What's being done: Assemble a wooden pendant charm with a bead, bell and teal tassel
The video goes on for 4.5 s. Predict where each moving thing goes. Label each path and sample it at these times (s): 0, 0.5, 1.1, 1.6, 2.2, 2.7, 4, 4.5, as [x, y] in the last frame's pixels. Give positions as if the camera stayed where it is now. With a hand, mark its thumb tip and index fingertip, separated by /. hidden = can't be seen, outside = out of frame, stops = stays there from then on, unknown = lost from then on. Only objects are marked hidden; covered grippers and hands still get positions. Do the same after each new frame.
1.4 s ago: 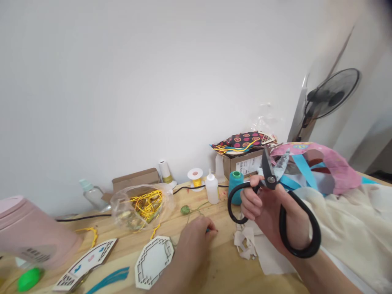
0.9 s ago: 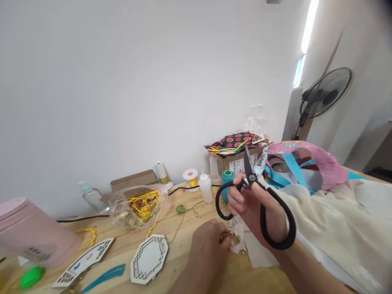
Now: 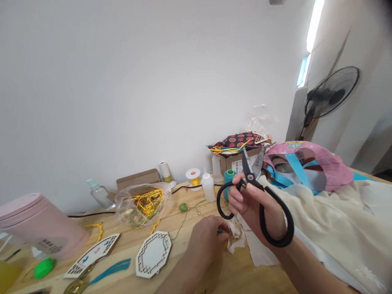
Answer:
large black scissors: [252, 186] [250, 187] [250, 187] [248, 187] [246, 189] [242, 192] [230, 199] [228, 203]
left hand: [220, 234]/[226, 234] [218, 230]/[223, 230] [222, 228]/[229, 230] [232, 228]/[233, 224] [212, 246]/[217, 253] [209, 256]/[215, 256] [206, 257]/[212, 257] [210, 244]/[214, 256]
right hand: [246, 184]/[238, 183] [244, 187]/[237, 184] [243, 187]/[237, 183] [242, 189]/[235, 185] [240, 191]/[233, 187] [236, 194]/[229, 190] [223, 201]/[219, 197] [221, 209]/[215, 203]

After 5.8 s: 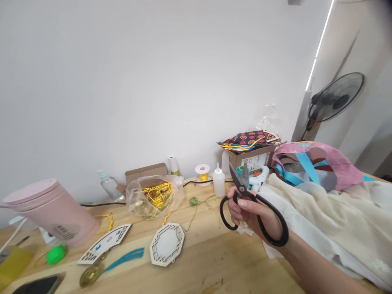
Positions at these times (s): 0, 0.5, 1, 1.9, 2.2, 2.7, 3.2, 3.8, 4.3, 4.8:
large black scissors: [246, 195] [251, 191] [222, 243] [215, 252] stops
teal tassel with metal cap: hidden hidden [151, 263] [140, 258] [164, 247] [172, 253] [169, 256] [165, 259] [166, 255] [168, 254]
thin olive-green cord: [195, 213] [195, 213] [195, 213] [186, 214] [186, 221] [186, 221] [187, 221] [190, 212] [183, 220] [186, 220]
right hand: [239, 202]/[233, 197] [242, 193]/[237, 188] [222, 246]/[213, 235] [187, 215]/[187, 221] [186, 220]/[185, 225] [183, 224]/[182, 238] [181, 222]/[180, 222] [189, 208]/[187, 206] [186, 228]/[178, 224] [187, 224]/[181, 218]

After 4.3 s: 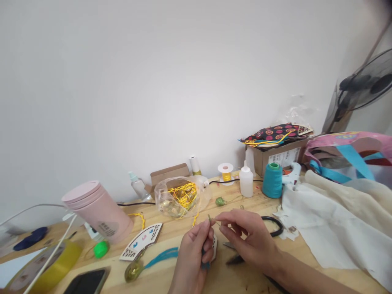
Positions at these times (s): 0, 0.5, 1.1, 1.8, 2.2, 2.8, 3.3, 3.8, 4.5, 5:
teal tassel with metal cap: [205, 255] [208, 254] [205, 261] [209, 263] [208, 263] [207, 263] [208, 263] [209, 263] stops
thin olive-green cord: [215, 220] [218, 219] [221, 213] [220, 219] [230, 203] [227, 217] [225, 220] stops
left hand: [210, 219]/[214, 236] [213, 221]/[217, 231] [214, 222]/[214, 224] [220, 226]/[219, 231] [222, 227]/[219, 230] [218, 227]/[220, 236] [216, 228]/[216, 237] [217, 229]/[219, 238] [217, 227]/[218, 238] [218, 226]/[219, 238]
right hand: [223, 227]/[214, 223] [223, 224]/[215, 217] [223, 214]/[223, 218] [220, 221]/[219, 224] [231, 196]/[235, 210] [218, 221]/[223, 231] stops

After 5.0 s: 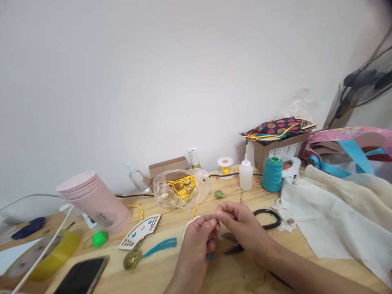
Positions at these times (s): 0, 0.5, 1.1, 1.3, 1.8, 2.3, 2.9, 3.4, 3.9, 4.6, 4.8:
teal tassel with metal cap: [209, 254] [204, 233] [209, 256] [210, 256] [211, 254] [209, 254] [206, 252] [204, 248] [208, 246] [202, 228] [202, 227]
thin olive-green cord: [223, 210] [222, 212] [221, 212] [221, 213] [221, 212] [221, 210] [222, 199] [213, 216] [215, 216] [219, 212] [217, 213]
left hand: [217, 218]/[218, 229] [220, 219]/[221, 222] [218, 219]/[221, 224] [218, 221]/[220, 226] [219, 219]/[220, 228] [219, 217]/[222, 220] [214, 214]/[215, 219] [209, 212]/[209, 213] [215, 214]/[213, 213] stops
right hand: [216, 211]/[221, 223] [218, 214]/[218, 220] [218, 214]/[221, 221] [216, 214]/[220, 222] [215, 215]/[221, 223] [217, 208]/[220, 218] [225, 195]/[230, 213] [217, 223]/[224, 242] [217, 218]/[227, 238] [223, 218]/[232, 234] [223, 220]/[234, 234]

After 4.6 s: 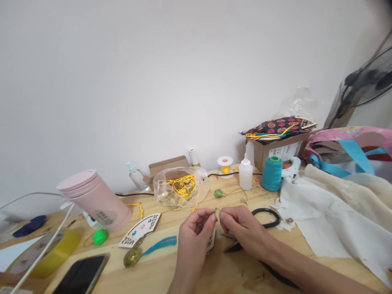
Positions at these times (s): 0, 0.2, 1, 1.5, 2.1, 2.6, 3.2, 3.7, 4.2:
teal tassel with metal cap: [202, 226] [201, 226] [204, 244] [207, 251] [202, 242] [202, 228] [204, 228] [206, 228] [207, 229]
thin olive-green cord: [218, 211] [217, 212] [221, 202] [217, 215] [212, 208] [216, 213] [218, 213] [218, 214] [221, 215]
left hand: [217, 215]/[214, 213] [216, 215]/[212, 212] [208, 209]/[210, 213] [215, 215]/[220, 214] [207, 209]/[206, 210] [213, 214]/[211, 214] [216, 216]/[215, 216] [217, 218]/[220, 216] [219, 219]/[221, 218]
right hand: [222, 217]/[231, 233] [222, 218]/[233, 232] [225, 199]/[234, 218] [215, 218]/[227, 234] [219, 210]/[219, 223] [222, 216]/[220, 225] [222, 215]/[220, 224] [220, 212]/[217, 222] [220, 211]/[219, 224]

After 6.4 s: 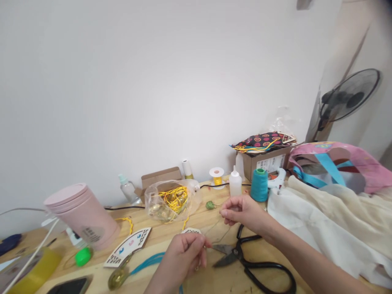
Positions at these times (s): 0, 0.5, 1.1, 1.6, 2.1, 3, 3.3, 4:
teal tassel with metal cap: [181, 287] [179, 285] [179, 286] [195, 282] [208, 280] outside outside outside
thin olive-green cord: [217, 228] [204, 234] [208, 228] [219, 237] [222, 235] [222, 233] [222, 230] [224, 241]
left hand: [209, 234]/[213, 249] [202, 230]/[203, 257] [205, 231]/[210, 244] [207, 249]/[213, 256] [223, 226]/[232, 242] [221, 232]/[225, 237] [218, 236]/[222, 239] [216, 234]/[227, 238]
right hand: [219, 212]/[222, 214] [209, 236]/[211, 252] [216, 218]/[212, 219] [222, 225]/[214, 221] [222, 223]/[215, 220] [224, 218]/[216, 218] [222, 210]/[217, 210] [218, 214]/[214, 220]

